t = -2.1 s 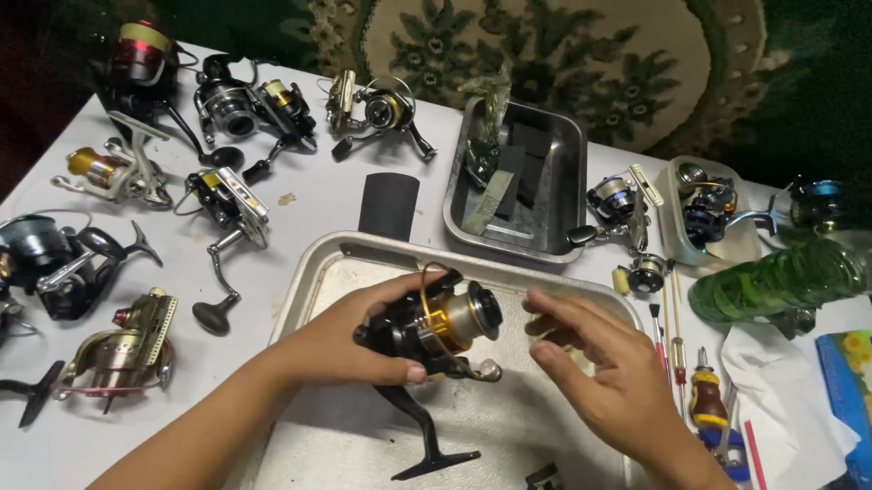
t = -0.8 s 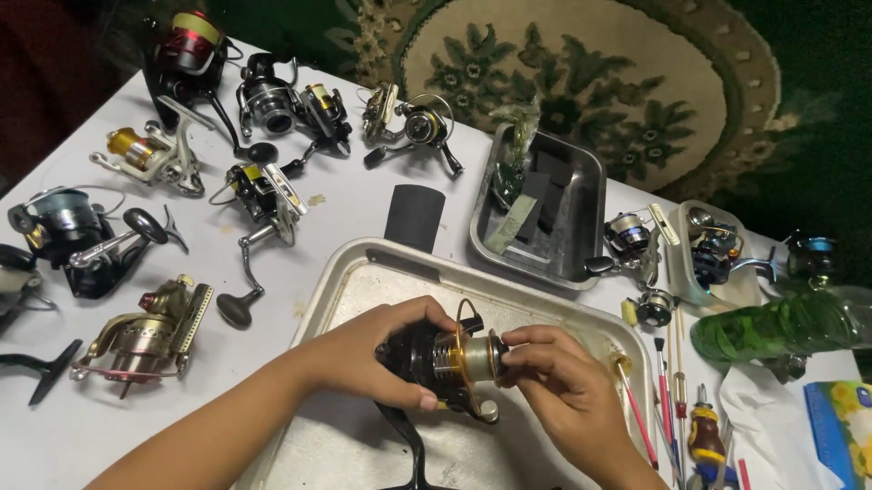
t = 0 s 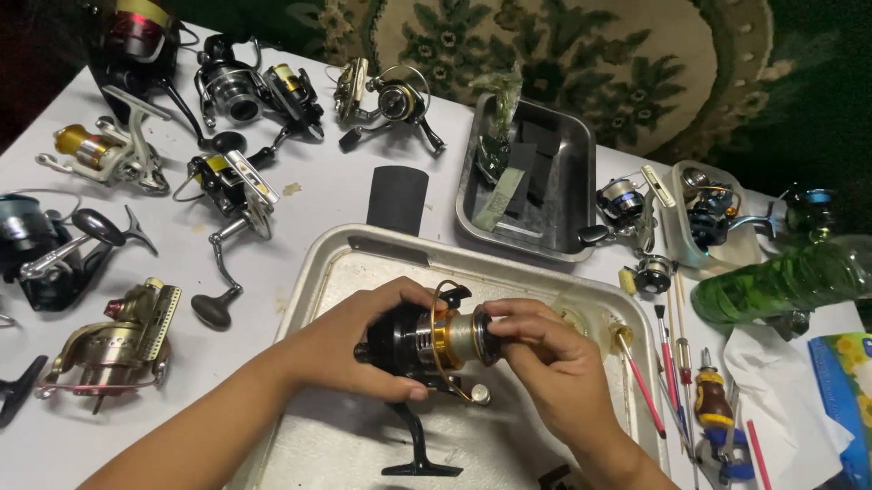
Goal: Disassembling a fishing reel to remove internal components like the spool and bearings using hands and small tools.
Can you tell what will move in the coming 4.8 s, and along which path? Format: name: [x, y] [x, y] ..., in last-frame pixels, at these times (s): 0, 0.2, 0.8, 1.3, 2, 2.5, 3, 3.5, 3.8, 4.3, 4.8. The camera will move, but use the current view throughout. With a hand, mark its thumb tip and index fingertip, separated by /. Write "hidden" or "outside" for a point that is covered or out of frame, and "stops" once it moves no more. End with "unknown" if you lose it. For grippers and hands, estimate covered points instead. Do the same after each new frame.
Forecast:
black and gold spinning reel: [425, 342] [424, 340] [421, 339] [421, 337] [441, 316] [432, 341] [445, 332] [456, 319] stops
round black drag knob: [490, 338] [489, 333] [488, 336] [485, 336] [509, 321] [497, 337] [518, 331] [523, 319] [522, 323] [520, 318] [522, 313]
left hand: [418, 393]/[442, 314] [419, 394]/[442, 311] [421, 393]/[441, 307] [420, 392]/[444, 306] [441, 369]/[471, 288] [437, 394]/[458, 311] [446, 384]/[475, 308] [455, 370]/[482, 294] [458, 369]/[483, 294] stops
right hand: [503, 340]/[493, 325] [504, 333]/[506, 314] [500, 348]/[498, 329] [496, 349]/[495, 326] [519, 334]/[515, 306] [520, 349]/[501, 336] [541, 339]/[527, 327] [530, 341]/[532, 301] [538, 332]/[526, 322] [531, 327]/[525, 303] [530, 325]/[528, 301]

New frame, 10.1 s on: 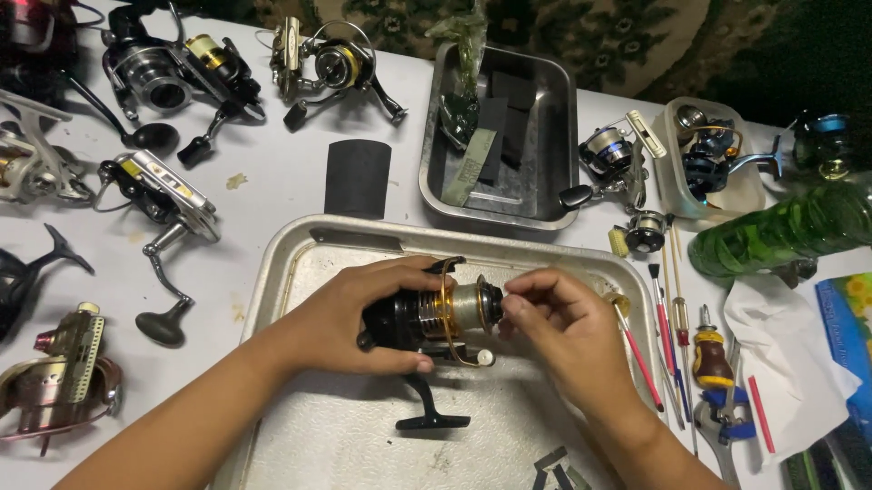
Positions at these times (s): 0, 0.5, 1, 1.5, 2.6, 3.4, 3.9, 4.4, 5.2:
black and gold spinning reel: [425, 314] [427, 320] [423, 314] [421, 309] [425, 331] [419, 342] [414, 333] stops
round black drag knob: [493, 304] [495, 309] [491, 301] [489, 295] [498, 327] [493, 338] [488, 328] stops
left hand: [422, 371]/[444, 284] [421, 378]/[447, 293] [419, 370]/[441, 283] [418, 363]/[440, 280] [420, 390]/[450, 302] [412, 398]/[447, 313] [407, 392]/[439, 305] stops
right hand: [506, 310]/[506, 292] [520, 315]/[508, 316] [511, 324]/[498, 329] [497, 313]/[495, 275] [509, 346]/[521, 319] [501, 347]/[493, 322] [504, 338]/[493, 316] [505, 336]/[498, 300] [500, 360]/[502, 352]

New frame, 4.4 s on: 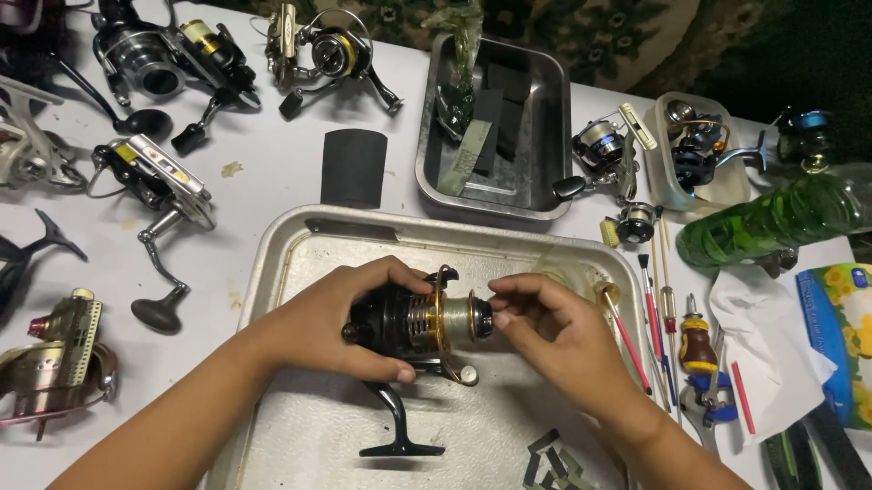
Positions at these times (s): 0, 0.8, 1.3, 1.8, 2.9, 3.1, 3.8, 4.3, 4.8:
right hand: [499, 324]/[491, 289] [494, 347]/[496, 339] [513, 329]/[506, 340] [508, 328]/[503, 323] [493, 326]/[488, 315] [507, 328]/[495, 331] [502, 320]/[499, 287] [498, 341]/[501, 327] [499, 324]/[496, 316]

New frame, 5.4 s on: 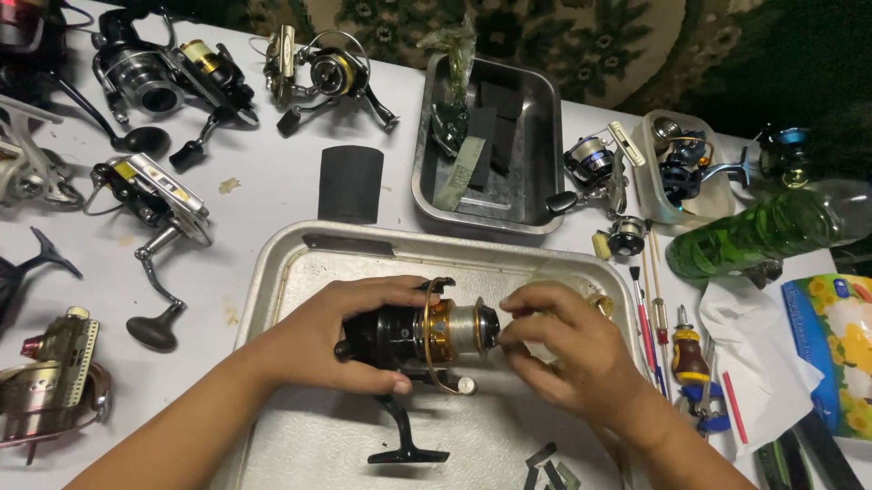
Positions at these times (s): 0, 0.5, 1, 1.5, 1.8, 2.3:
black and gold spinning reel: [409, 335] [409, 332] [404, 329] [379, 295] [381, 292] [373, 289]
round black drag knob: [489, 327] [486, 326] [522, 317] [497, 346] [485, 352] [487, 362]
left hand: [398, 391]/[428, 302] [403, 389]/[423, 308] [397, 382]/[426, 296] [387, 354]/[384, 244] [393, 350]/[398, 251] [366, 356]/[380, 233]
right hand: [505, 349]/[508, 337] [492, 342]/[489, 326] [531, 327]/[530, 313] [511, 357]/[507, 345] [485, 362]/[488, 346] [410, 310]/[400, 255]

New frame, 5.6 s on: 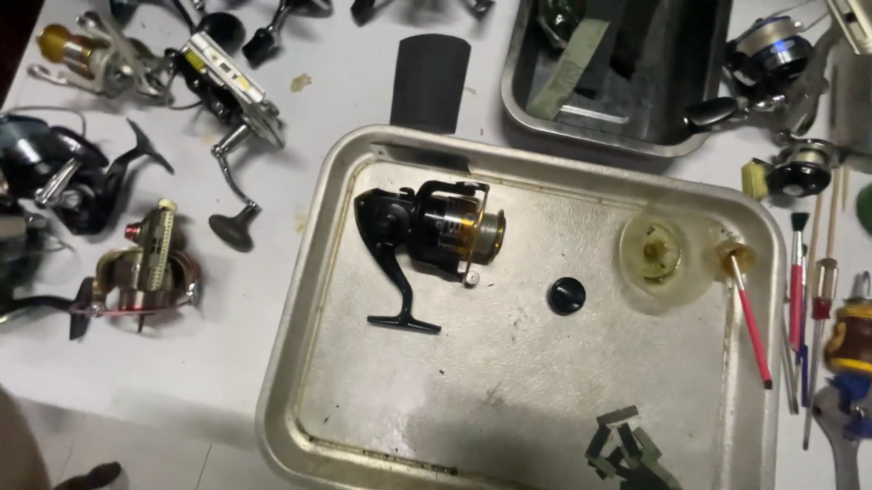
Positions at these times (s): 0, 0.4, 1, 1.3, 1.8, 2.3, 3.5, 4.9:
black and gold spinning reel: [432, 229] [432, 229] [432, 229] [432, 229] [432, 229] [437, 199] [417, 210] [431, 212]
round black drag knob: [565, 295] [565, 295] [565, 295] [565, 295] [565, 295] [565, 295] [538, 256] hidden

